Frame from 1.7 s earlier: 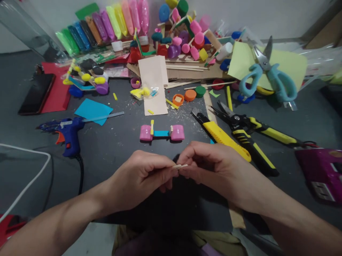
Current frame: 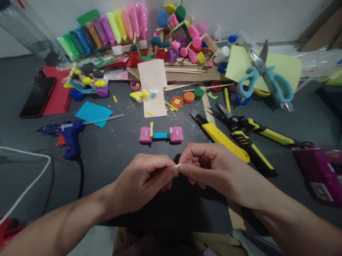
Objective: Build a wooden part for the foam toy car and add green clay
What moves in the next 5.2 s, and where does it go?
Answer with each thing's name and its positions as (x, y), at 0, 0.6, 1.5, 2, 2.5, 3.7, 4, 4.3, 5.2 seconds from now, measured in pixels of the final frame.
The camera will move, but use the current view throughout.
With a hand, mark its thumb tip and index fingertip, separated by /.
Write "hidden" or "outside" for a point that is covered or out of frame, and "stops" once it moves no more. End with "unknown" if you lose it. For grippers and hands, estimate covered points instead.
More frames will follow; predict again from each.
short wooden stick piece: hidden hidden hidden (182, 176) (181, 174) (176, 166) stops
left hand: (177, 168)/(171, 188) (176, 168)/(169, 186) (184, 170)/(174, 183) (184, 172)/(178, 184) (183, 169)/(176, 183) (178, 165)/(172, 179) (174, 160)/(169, 175) (176, 165)/(172, 179) (170, 157)/(167, 176)
right hand: (172, 171)/(185, 175) (173, 167)/(182, 173) (172, 171)/(184, 176) (177, 178)/(188, 176) (175, 178)/(187, 175) (170, 168)/(184, 171) (179, 148)/(186, 160) (171, 166)/(180, 169) (184, 144)/(190, 157)

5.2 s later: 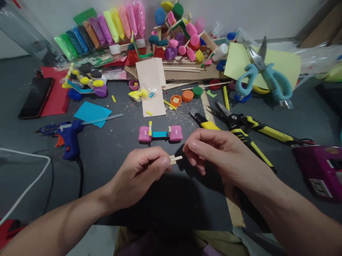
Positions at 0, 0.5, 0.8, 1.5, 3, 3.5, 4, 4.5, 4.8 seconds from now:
blue hot glue gun: (67, 133) (67, 133) (67, 133) (67, 133) (67, 133) (67, 133) (67, 133) (54, 135) (50, 136)
short wooden stick piece: (173, 163) (173, 163) (172, 162) (174, 163) hidden (165, 167) stops
left hand: (169, 156)/(166, 175) (169, 158)/(165, 174) (167, 158)/(164, 172) (169, 158)/(168, 172) (166, 160)/(155, 170) (165, 157)/(155, 167) (97, 154)/(107, 151) unknown
right hand: (182, 143)/(189, 156) (178, 155)/(185, 164) (180, 153)/(184, 161) (178, 155)/(183, 163) unknown

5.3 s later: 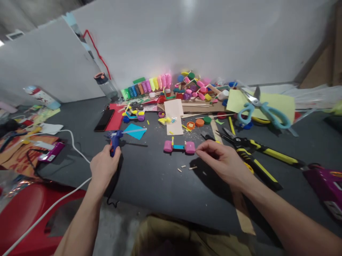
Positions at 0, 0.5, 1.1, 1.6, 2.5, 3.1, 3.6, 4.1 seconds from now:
blue hot glue gun: (115, 139) (189, 151) (234, 144) (221, 151) (226, 140) (237, 138) (237, 134) (232, 133)
left hand: (116, 147)/(112, 151) (188, 176)/(183, 181) (184, 170)/(193, 165) unknown
right hand: (195, 150)/(196, 155) (198, 184)/(179, 161) (241, 153)/(206, 154) (217, 150)/(201, 162) (216, 150)/(200, 153) (232, 145)/(209, 147) (234, 139)/(208, 144) (230, 138)/(206, 142)

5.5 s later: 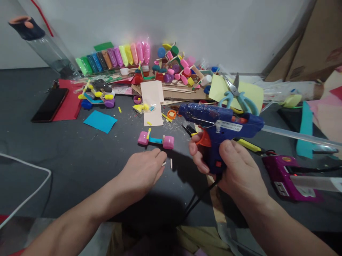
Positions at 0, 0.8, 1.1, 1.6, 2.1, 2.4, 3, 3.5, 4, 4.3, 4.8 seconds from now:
blue hot glue gun: (220, 126) (222, 127) (232, 142) (225, 150) (219, 158) (218, 157) (218, 157) (216, 156) (216, 158) stops
short wooden stick piece: (164, 164) (165, 163) (151, 144) (145, 139) (145, 140) (145, 139) (145, 139) (144, 138) (144, 138) stops
left hand: (162, 164)/(162, 165) (161, 165)/(164, 165) (151, 148)/(153, 140) (144, 143)/(144, 133) (143, 145)/(145, 134) (143, 144)/(145, 133) (143, 142)/(146, 133) (142, 142)/(145, 133) (142, 140)/(145, 132) stops
right hand: (219, 137)/(195, 142) (218, 138)/(194, 140) (229, 151)/(198, 155) unknown

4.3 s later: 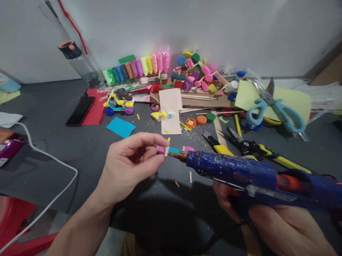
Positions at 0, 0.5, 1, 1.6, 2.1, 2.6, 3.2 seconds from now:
blue hot glue gun: (254, 185) (253, 185) (235, 172) (150, 187) (143, 172) stops
longer wooden stick piece: (191, 177) (191, 177) (191, 177) (191, 177) (191, 177) (190, 177) (190, 208)
short wooden stick piece: (166, 151) (166, 149) (156, 143) (155, 158) (163, 187) (176, 207) (185, 206)
left hand: (163, 153)/(167, 145) (163, 152)/(166, 144) (154, 146)/(154, 136) (151, 161)/(154, 149) (155, 188)/(163, 183) (167, 203)/(177, 203) (183, 209)/(184, 200)
right hand: (237, 190)/(221, 206) (242, 195)/(223, 207) (225, 185)/(203, 191) (137, 172)/(135, 192) (187, 188)/(193, 193) (198, 182)/(201, 189) (196, 213)/(199, 221)

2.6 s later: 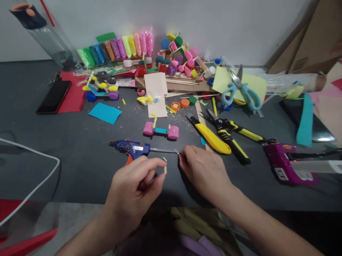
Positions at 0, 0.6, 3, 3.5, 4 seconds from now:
longer wooden stick piece: (177, 152) (177, 176) hidden (172, 173) (171, 172)
short wooden stick piece: (165, 170) (173, 174) (170, 172) stops
left hand: (157, 169)/(166, 166) (171, 177)/(172, 170) (167, 176)/(169, 170) (167, 175)/(169, 170) (166, 176)/(168, 175)
right hand: (184, 155)/(185, 161) (182, 178)/(184, 184) unknown

